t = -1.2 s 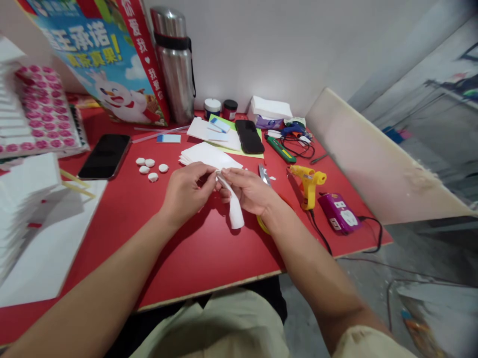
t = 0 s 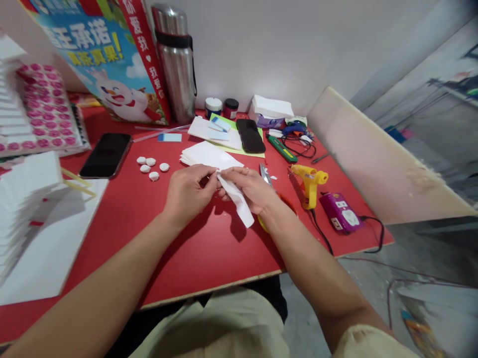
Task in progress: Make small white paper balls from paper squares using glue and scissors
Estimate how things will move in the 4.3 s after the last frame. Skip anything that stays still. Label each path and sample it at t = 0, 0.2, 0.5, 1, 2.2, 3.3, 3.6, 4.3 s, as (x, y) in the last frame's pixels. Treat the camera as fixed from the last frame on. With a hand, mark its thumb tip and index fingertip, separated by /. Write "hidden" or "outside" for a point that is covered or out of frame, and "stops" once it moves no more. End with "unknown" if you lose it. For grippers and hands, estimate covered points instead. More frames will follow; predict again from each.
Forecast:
white paper square rolled into a ball: (237, 198) (236, 197) (239, 213) (239, 207) (242, 201) (236, 199) (241, 198) (223, 177)
left hand: (217, 174)/(221, 180) (217, 175)/(220, 182) (219, 179)/(220, 178) (221, 176)/(229, 175) (217, 173)/(220, 173) (219, 171)/(227, 172) (219, 170)/(226, 173) (221, 170)/(223, 169)
right hand: (219, 171)/(221, 176) (219, 172)/(220, 176) (222, 175)/(225, 183) (222, 174)/(224, 180) (219, 172)/(224, 183) (224, 162)/(221, 182) (227, 163)/(220, 176) (223, 170)/(228, 178)

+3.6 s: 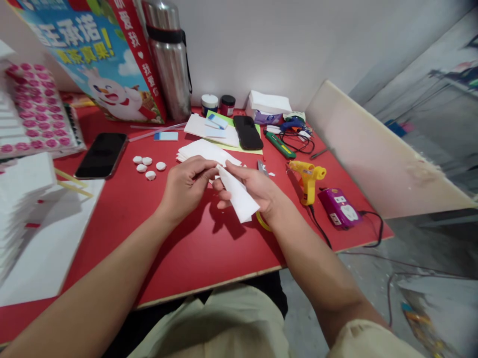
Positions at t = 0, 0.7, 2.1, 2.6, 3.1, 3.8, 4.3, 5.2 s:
white paper square rolled into a ball: (238, 195) (219, 174) (219, 170) (235, 189) (226, 181) (223, 171) (221, 170) (227, 186)
left hand: (215, 168)/(222, 171) (218, 167)/(219, 166) (218, 167)/(222, 168) (219, 168)/(221, 167) (217, 165)/(218, 164) (219, 173)/(228, 162) (221, 171)/(228, 170) (217, 163)/(219, 163)
right hand: (224, 161)/(216, 173) (220, 167)/(225, 175) (214, 167)/(223, 174) (226, 166)/(217, 169) (215, 169)/(217, 170) (218, 163)/(223, 175) (220, 171)/(222, 179) (215, 167)/(211, 161)

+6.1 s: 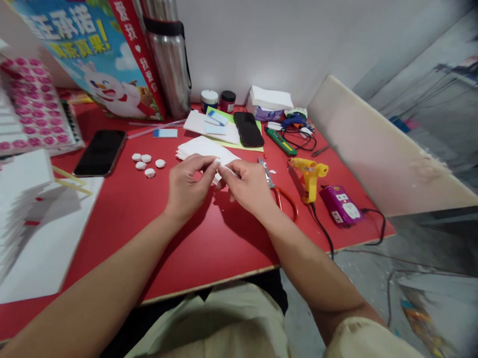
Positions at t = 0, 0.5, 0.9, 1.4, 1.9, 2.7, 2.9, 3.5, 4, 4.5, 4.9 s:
white paper square rolled into a ball: (219, 165) (218, 164) (228, 165) (234, 173) (236, 178) (219, 163) (217, 163) (220, 164) (224, 163) (220, 169) (219, 167)
right hand: (217, 167)/(219, 183) (220, 163)/(218, 177) (224, 163)/(221, 172) (233, 141)/(218, 169) (225, 162)/(222, 169) (219, 165)/(223, 174) (218, 163)/(220, 174) (219, 166)/(222, 175) (223, 166)/(224, 176) (225, 171)/(226, 181) (220, 163)/(221, 169)

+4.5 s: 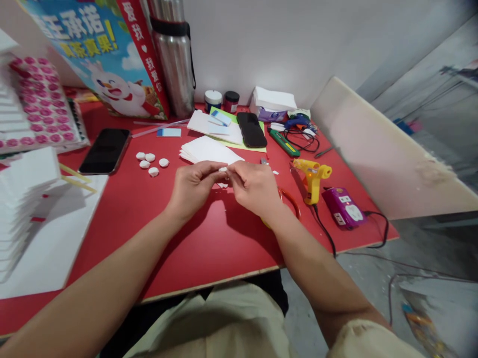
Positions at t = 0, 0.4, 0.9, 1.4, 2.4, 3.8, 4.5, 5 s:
left hand: (225, 172)/(230, 169) (224, 169)/(224, 166) (231, 174)/(218, 172) (226, 175)/(222, 175) (222, 168)/(229, 168) (220, 170)/(229, 159) (223, 167)/(228, 164) (225, 167)/(223, 164)
right hand: (228, 171)/(229, 182) (223, 163)/(224, 169) (227, 173)/(225, 181) (220, 169)/(227, 179) (224, 162)/(225, 175) (224, 166)/(223, 177) (224, 165)/(227, 175) (227, 169)/(223, 175)

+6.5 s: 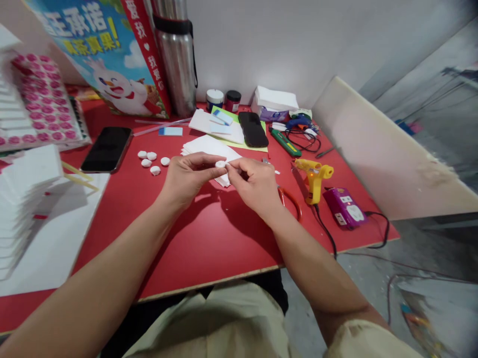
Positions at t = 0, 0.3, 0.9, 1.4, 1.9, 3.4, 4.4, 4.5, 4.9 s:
left hand: (229, 169)/(224, 160) (230, 169)/(223, 160) (230, 174)/(230, 166) (230, 168)/(226, 165) (227, 169)/(224, 164) (227, 173)/(234, 168) (218, 165)/(220, 166) (219, 166)/(216, 170) (229, 168)/(228, 170)

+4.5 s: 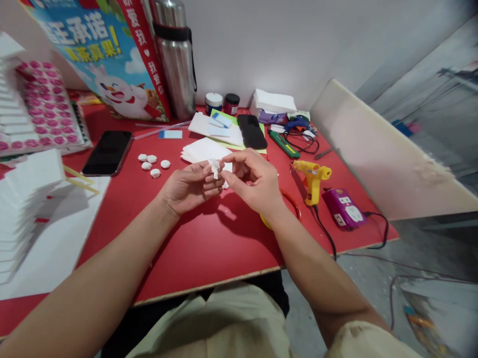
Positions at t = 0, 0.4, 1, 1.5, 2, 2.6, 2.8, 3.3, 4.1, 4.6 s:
white paper square rolled into a ball: (216, 168) (223, 173) (226, 174) (221, 169) (220, 168) (209, 158) (211, 162) stops
yellow hot glue gun: (314, 176) (314, 176) (314, 176) (314, 176) (313, 174) (278, 147) (270, 160) (256, 171) stops
left hand: (218, 168)/(215, 172) (228, 170)/(227, 172) (229, 169)/(229, 170) (224, 165)/(225, 165) (220, 162)/(222, 164) (212, 156)/(213, 157) (212, 157)/(213, 159) stops
right hand: (224, 171)/(225, 165) (225, 170)/(225, 169) (229, 167)/(233, 171) (243, 161)/(243, 167) (306, 186)/(318, 191) (266, 161)/(260, 162) (260, 165)/(254, 174) (247, 178)/(248, 192) (239, 180)/(249, 197) (242, 178)/(251, 196)

